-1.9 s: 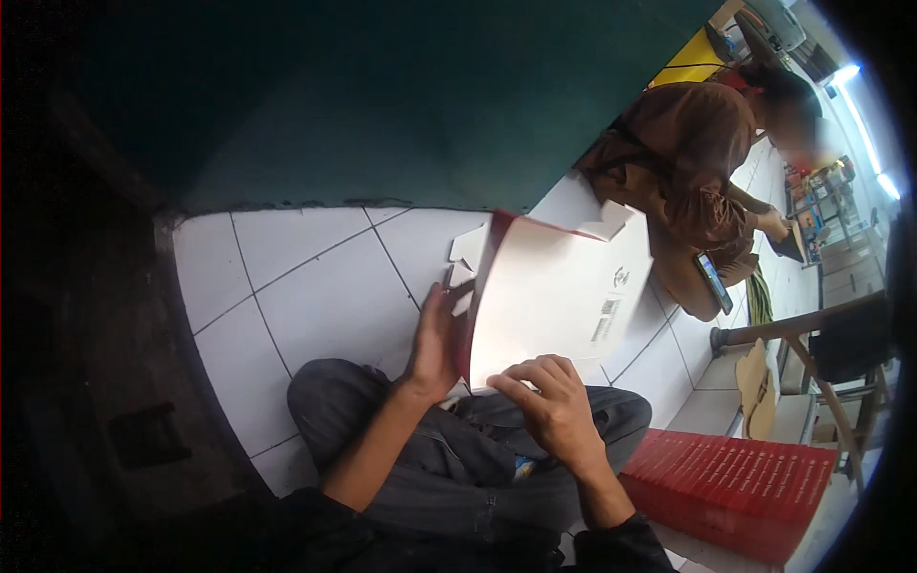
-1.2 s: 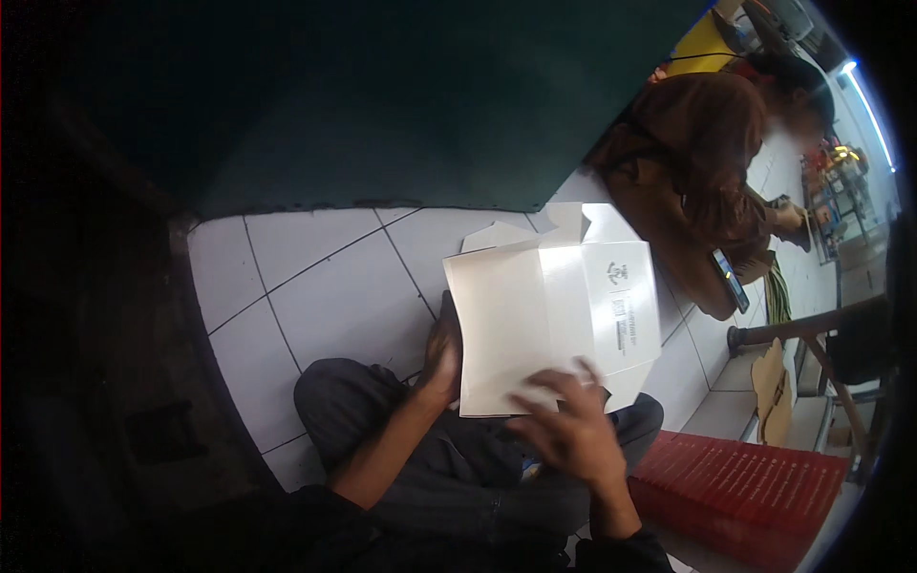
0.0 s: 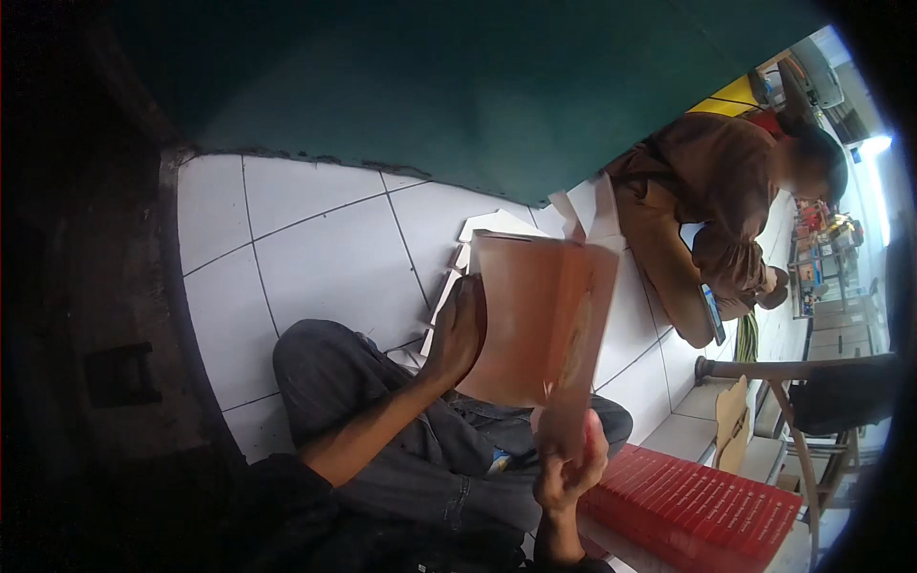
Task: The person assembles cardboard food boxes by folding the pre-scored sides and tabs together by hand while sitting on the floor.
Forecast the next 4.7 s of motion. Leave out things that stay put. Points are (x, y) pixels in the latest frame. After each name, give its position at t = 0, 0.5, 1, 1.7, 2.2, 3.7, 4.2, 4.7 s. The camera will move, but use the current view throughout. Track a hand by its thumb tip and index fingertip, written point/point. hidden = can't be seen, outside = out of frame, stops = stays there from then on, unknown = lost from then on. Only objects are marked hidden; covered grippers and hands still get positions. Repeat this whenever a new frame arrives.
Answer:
red and white cardboard food box: (542, 322) (549, 307) (564, 308) (574, 302) (568, 306) (544, 324) (529, 328) (557, 341)
left hand: (470, 287)/(485, 282) (462, 272)/(493, 272) (480, 295)/(483, 284) (535, 346)/(515, 309) (533, 354)/(503, 295) (438, 271)/(474, 265) (448, 289)/(471, 289) (438, 285)/(455, 252)
right hand: (550, 435)/(596, 408) (598, 434)/(614, 382) (574, 381)/(595, 356) (580, 370)/(600, 352) (574, 360)/(589, 345) (556, 413)/(553, 407) (530, 417)/(555, 398) (563, 425)/(560, 414)

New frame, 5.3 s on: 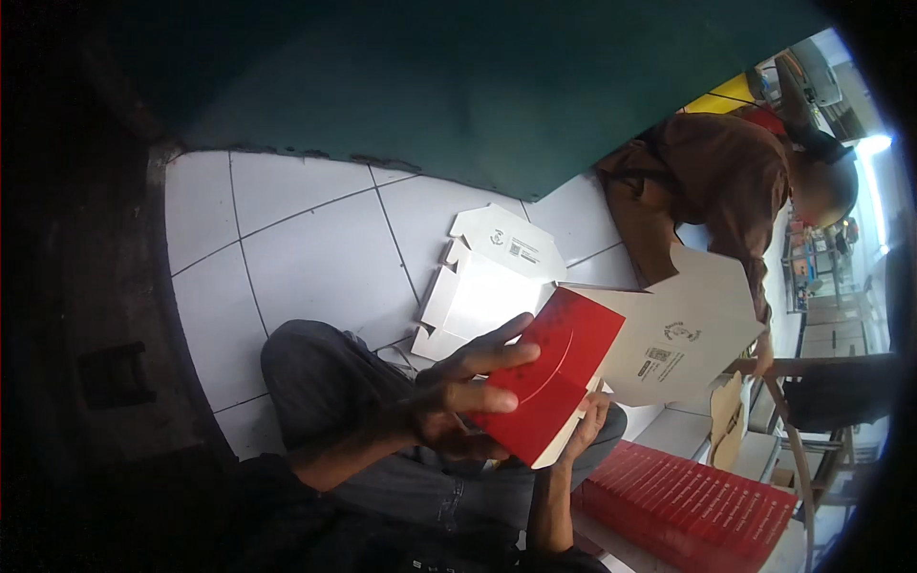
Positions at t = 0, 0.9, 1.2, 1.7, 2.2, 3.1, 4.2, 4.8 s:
red and white cardboard food box: (587, 358) (587, 357) (589, 353) (557, 339) (590, 348) (571, 346) (563, 355) (561, 358)
left hand: (508, 449)/(515, 396) (478, 449)/(516, 423) (483, 443)/(521, 393) (526, 364)/(505, 303) (539, 393)/(549, 334) (533, 372)/(539, 354) (523, 376)/(537, 318) (514, 360)/(521, 302)
right hand: (585, 399)/(579, 411) (596, 395)/(587, 405) (594, 394)/(588, 404) (621, 370)/(616, 354) (570, 373)/(582, 349) (519, 406)/(524, 387) (566, 362)/(565, 348) (531, 367)/(549, 345)

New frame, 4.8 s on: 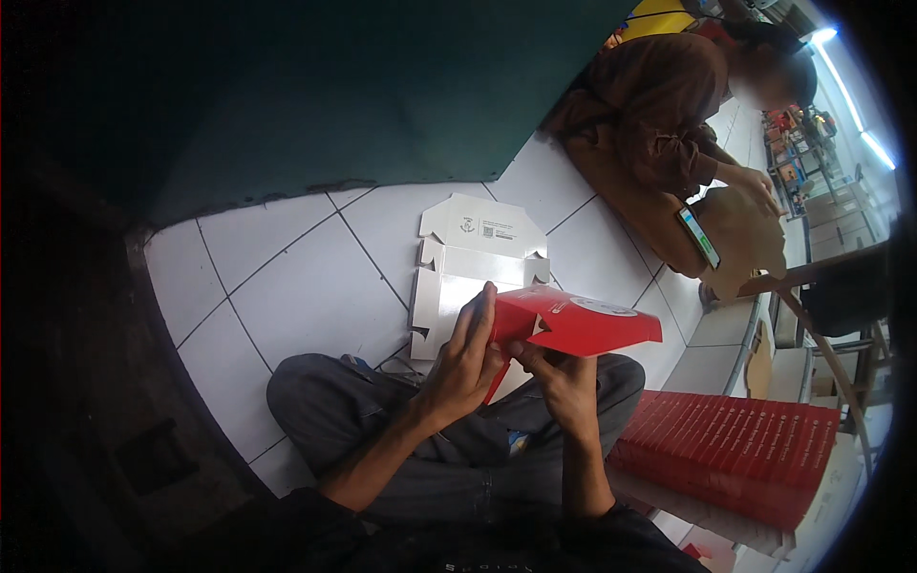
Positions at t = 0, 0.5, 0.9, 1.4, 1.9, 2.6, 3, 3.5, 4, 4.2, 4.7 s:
red and white cardboard food box: (545, 329) (550, 351) (531, 322) (533, 356) (535, 363) (545, 353) (544, 353) (550, 347) (548, 345) (546, 340) (530, 343)
left hand: (499, 343)/(489, 285) (512, 351)/(492, 289) (470, 313)/(460, 276) (494, 338)/(477, 289) (489, 331)/(484, 294) (491, 348)/(490, 298) (494, 355)/(491, 292) (488, 345)/(484, 288) (490, 344)/(491, 298) (489, 340)/(484, 295) (481, 323)/(463, 282)
right hand: (516, 346)/(530, 320) (514, 363)/(517, 348) (609, 346)/(616, 338) (597, 360)/(612, 319) (609, 357)/(621, 317) (613, 352)/(619, 314) (612, 337)/(618, 311) (641, 325)/(610, 304) (631, 325)/(607, 309) (631, 327)/(608, 307) (596, 347)/(604, 312)

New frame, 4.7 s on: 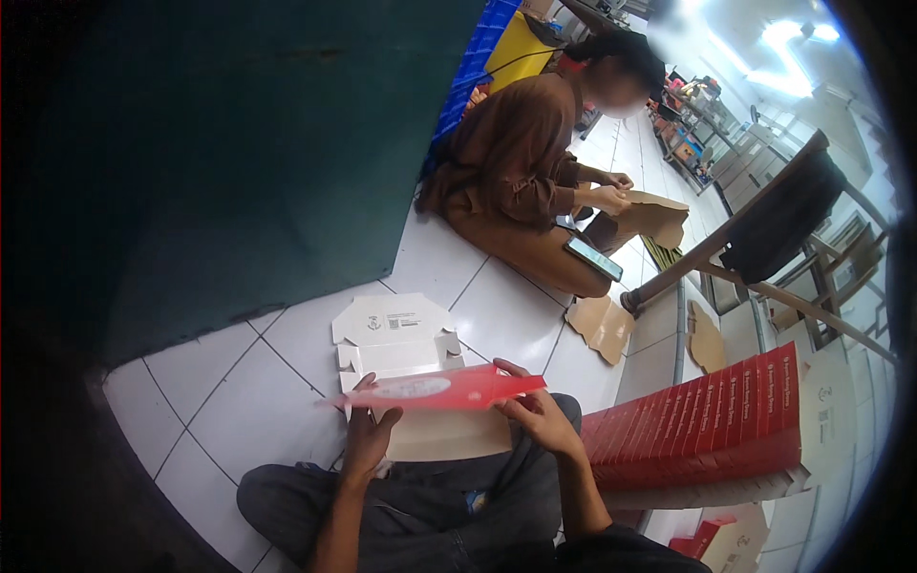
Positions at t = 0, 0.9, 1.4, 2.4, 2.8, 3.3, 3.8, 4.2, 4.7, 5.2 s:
red and white cardboard food box: (447, 413) (443, 423) (450, 433) (830, 349) hidden hidden outside (727, 565) (743, 533) (743, 533)
red and white cardboard food box: (398, 355) (398, 355) (398, 355) (398, 355) (398, 355) (398, 355) (398, 355) (398, 355) (398, 355) (401, 378)
left hand: (401, 407)/(378, 376) (394, 408)/(379, 378) (399, 414)/(398, 391) (388, 410)/(376, 386) (394, 421)/(390, 398) (377, 415)/(372, 395) (371, 412)/(365, 392) (372, 416)/(368, 396) (363, 414)/(350, 395) (368, 419)/(337, 396)
right hand: (504, 398)/(504, 365) (504, 414)/(500, 379) (505, 433)/(509, 393) (795, 426)/(816, 396) unknown

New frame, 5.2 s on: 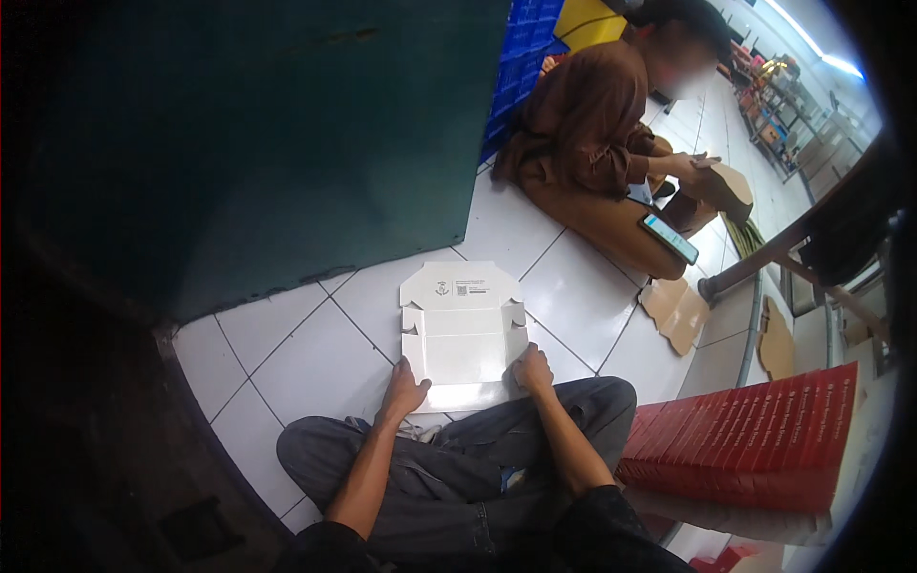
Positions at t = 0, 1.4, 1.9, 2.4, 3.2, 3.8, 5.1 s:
red and white cardboard food box: (464, 344) (465, 332) (470, 330) (499, 331) (515, 312) (503, 317) (481, 323)
left hand: (425, 381)/(398, 356) (456, 380)/(432, 351) (450, 370)/(429, 344) (424, 335)/(438, 336) (472, 341)/(478, 355) (450, 345)/(466, 360) (427, 340)/(453, 326)
right hand: (516, 363)/(531, 348) (518, 351)/(525, 331) (523, 343)/(527, 324) (579, 341)/(573, 326) (580, 388)/(583, 362) (551, 379)/(553, 367) (555, 397)/(553, 383)

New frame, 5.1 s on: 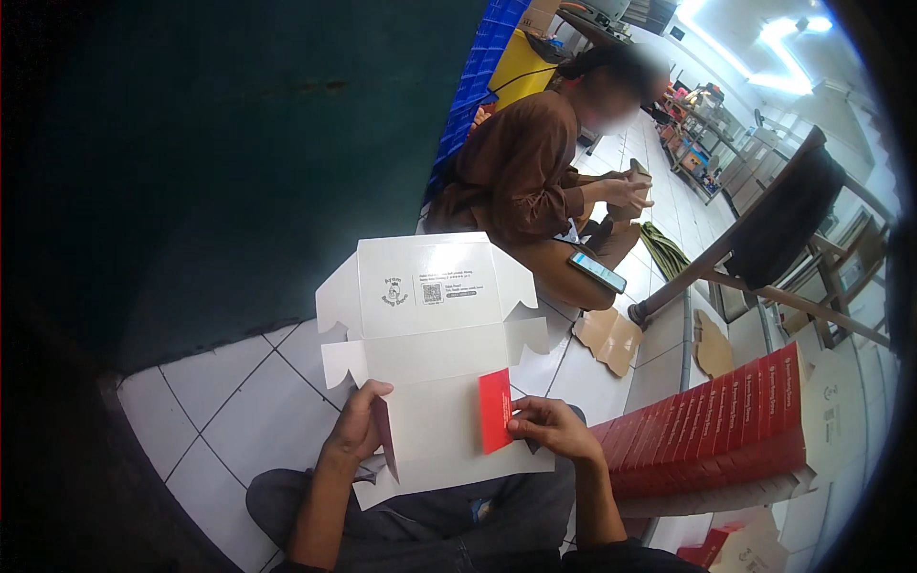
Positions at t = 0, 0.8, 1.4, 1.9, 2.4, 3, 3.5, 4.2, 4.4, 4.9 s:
red and white cardboard food box: (434, 365) (348, 321) (354, 328) (418, 330) (375, 336) (383, 335) (343, 343) (347, 337) (350, 336) (366, 341)
left hand: (387, 385)/(407, 370) (295, 369)/(323, 350) (299, 353)/(337, 341) (398, 401)/(407, 403) (379, 392)/(391, 394) (398, 402)/(398, 396) (355, 388)/(358, 378) (356, 389)/(361, 382) (375, 396)/(359, 381) (357, 379)/(380, 376)
right hand: (513, 425)/(507, 414) (468, 373)/(491, 354) (468, 385)/(479, 372) (463, 425)/(467, 416) (474, 424)/(492, 392) (461, 429)/(485, 397) (455, 437)/(453, 418) (450, 435)/(451, 424) (449, 436)/(450, 424) (433, 444)/(420, 432)

